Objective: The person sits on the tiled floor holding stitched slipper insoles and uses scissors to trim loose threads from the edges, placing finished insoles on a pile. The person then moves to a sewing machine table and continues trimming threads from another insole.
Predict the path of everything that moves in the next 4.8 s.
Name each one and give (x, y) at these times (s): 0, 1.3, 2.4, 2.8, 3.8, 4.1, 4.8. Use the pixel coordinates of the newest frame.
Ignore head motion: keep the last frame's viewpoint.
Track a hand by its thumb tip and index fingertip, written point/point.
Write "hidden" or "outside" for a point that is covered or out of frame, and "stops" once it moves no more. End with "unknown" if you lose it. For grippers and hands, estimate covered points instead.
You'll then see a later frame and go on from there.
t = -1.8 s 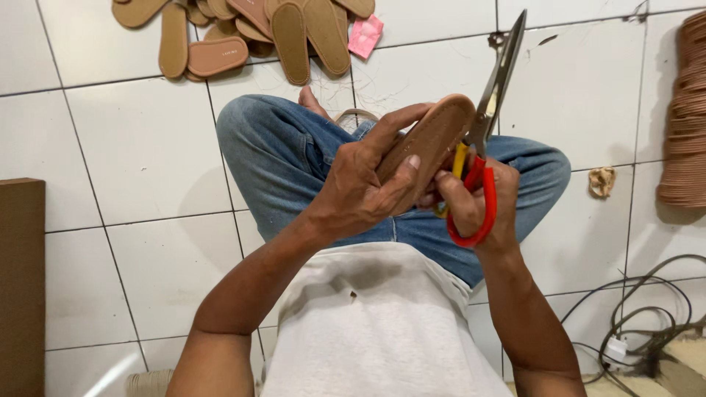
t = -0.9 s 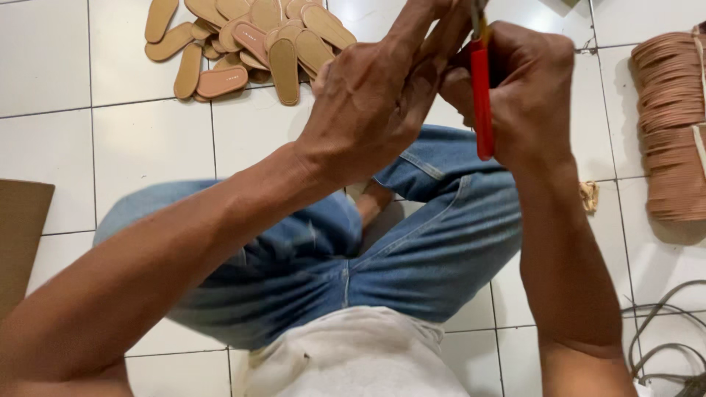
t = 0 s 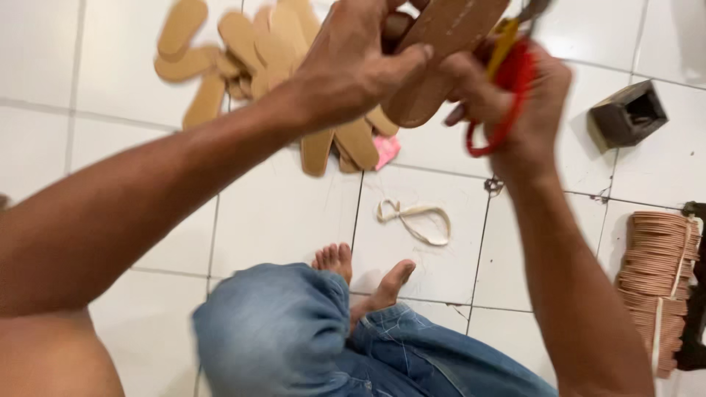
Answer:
scissors with red and yellow handles: (523, 24) hidden hidden hidden hidden hidden outside

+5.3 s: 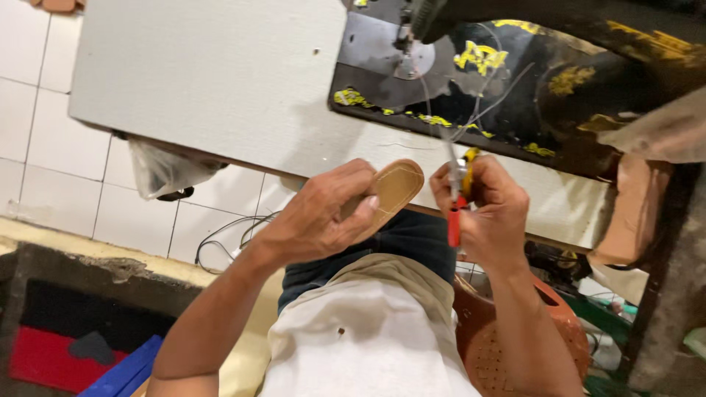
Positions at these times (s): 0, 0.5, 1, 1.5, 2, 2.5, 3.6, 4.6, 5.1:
tan stitched slipper insole: (382, 202) (375, 151) (379, 152) (384, 151) (352, 153) (332, 186) (393, 169) (361, 192) (337, 202)
scissors with red and yellow handles: (456, 180) (462, 147) (474, 208) (461, 231) (514, 127) stops
left hand: (374, 202)/(371, 199) (421, 171)/(418, 153) (410, 155)/(402, 158) (380, 133)/(375, 133) (329, 171)/(356, 159) (321, 174)/(334, 204) (368, 169)/(372, 170) (347, 158)/(358, 173) (335, 163)/(367, 187)
right hand: (430, 186)/(446, 182) (427, 162)/(442, 158) (467, 234)/(454, 230) (483, 246)/(437, 261) (508, 159)/(539, 148) (374, 221)/(372, 182) (441, 194)/(451, 181) (395, 203)/(388, 188) (344, 195)/(374, 144)

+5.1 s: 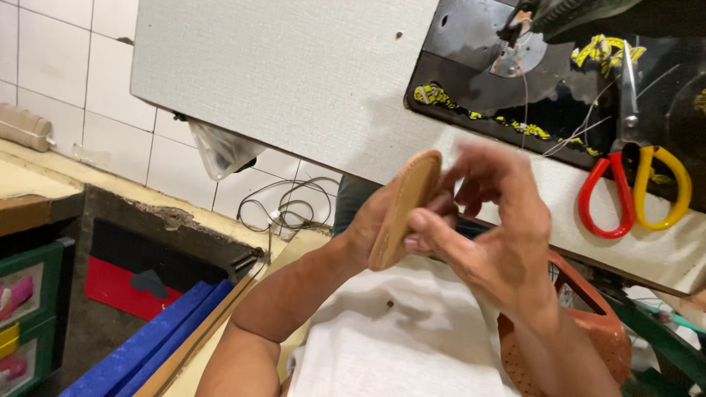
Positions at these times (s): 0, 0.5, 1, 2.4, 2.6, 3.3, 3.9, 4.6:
tan stitched slipper insole: (404, 210) (403, 217) (405, 210) (417, 182) (431, 187) (419, 169) (411, 185) (378, 187)
left hand: (407, 167)/(439, 196) (413, 195)/(445, 202) (414, 192)/(437, 202) (406, 139)/(430, 168) (419, 146)/(433, 175) (398, 150)/(406, 146) (400, 181)/(396, 160) (376, 138)/(409, 168)
right hand: (420, 213)/(463, 158) (420, 210)/(419, 169) (425, 198)/(425, 158) (432, 191)/(431, 180) (445, 197)/(446, 191) (486, 196)/(492, 185) (426, 203)/(446, 187) (424, 233)/(426, 206)

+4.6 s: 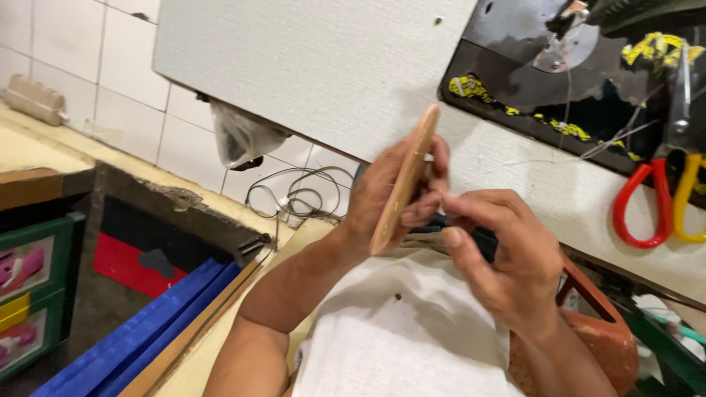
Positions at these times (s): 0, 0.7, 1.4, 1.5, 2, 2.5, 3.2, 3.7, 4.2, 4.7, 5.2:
tan stitched slipper insole: (405, 180) (411, 180) (422, 179) (429, 177) (434, 189) (416, 172) (420, 176) (423, 179) (451, 181) (453, 186) (442, 179)
left hand: (406, 129)/(438, 162) (408, 149)/(447, 181) (414, 130)/(438, 162) (415, 127)/(438, 156) (428, 134)/(450, 168) (415, 121)/(439, 161) (418, 131)/(445, 160) (417, 129)/(443, 161) (438, 139)/(442, 162) (443, 132)/(461, 164) (430, 129)/(444, 166)
right hand: (450, 231)/(454, 202) (404, 225)/(403, 207) (431, 219)/(434, 196) (435, 212)/(434, 194) (501, 190)/(496, 189) (423, 213)/(423, 190) (418, 206)/(422, 191) (435, 209)/(438, 189) (454, 204)/(450, 195) (472, 210)/(471, 209) (451, 210)/(448, 197)

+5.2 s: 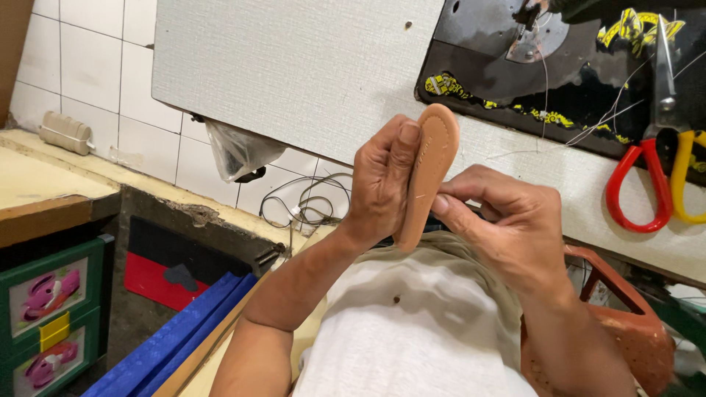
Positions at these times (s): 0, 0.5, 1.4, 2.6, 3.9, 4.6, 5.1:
tan stitched slipper insole: (427, 176) (433, 170) (437, 144) (436, 145) (430, 137) stops
scissors with red and yellow handles: (665, 118) (665, 118) (653, 163) (490, 240) (503, 231) (512, 236) (499, 231)
left hand: (408, 129)/(428, 164) (412, 125)/(429, 152) (443, 171)/(439, 147) (451, 182)/(436, 138) (432, 162)/(445, 139) (432, 160)/(447, 135) (432, 161)/(446, 133)
right hand: (439, 206)/(436, 194) (472, 210)/(471, 216) (638, 240)/(672, 225) (526, 267)/(454, 280) (570, 257)/(479, 284) (530, 273)/(505, 252) (574, 256)/(481, 291)

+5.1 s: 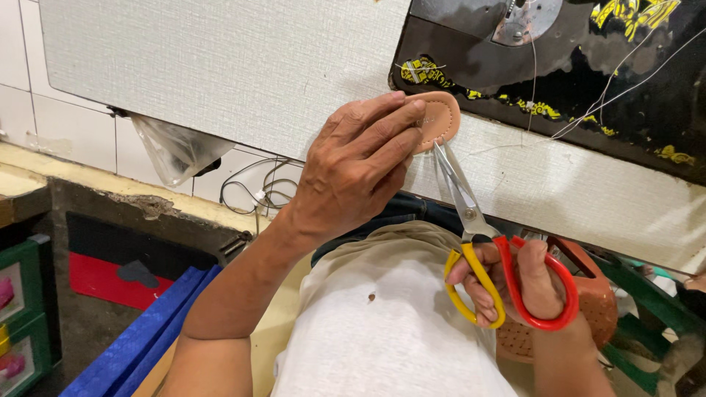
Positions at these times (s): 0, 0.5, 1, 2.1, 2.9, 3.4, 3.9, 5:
tan stitched slipper insole: (403, 125) (404, 125) (403, 123) (427, 193) (352, 223) (352, 224) (377, 219) (403, 215)
scissors with red and yellow handles: (475, 224) (457, 223) (481, 227) (536, 208) (434, 264) (443, 261) (471, 251) (481, 251)
left hand: (404, 151)/(419, 121) (406, 153)/(421, 125) (403, 149)/(404, 88) (406, 196)/(415, 164) (369, 159)/(380, 223) (360, 168)/(387, 217) (353, 181)/(435, 168) (396, 168)/(447, 197)
right hand: (546, 243)/(455, 278) (469, 276)/(447, 245) (461, 272)/(463, 253) (505, 232)/(551, 239) (523, 307)/(424, 294) (518, 304)/(431, 272) (558, 307)/(453, 272) (576, 272)/(462, 296)

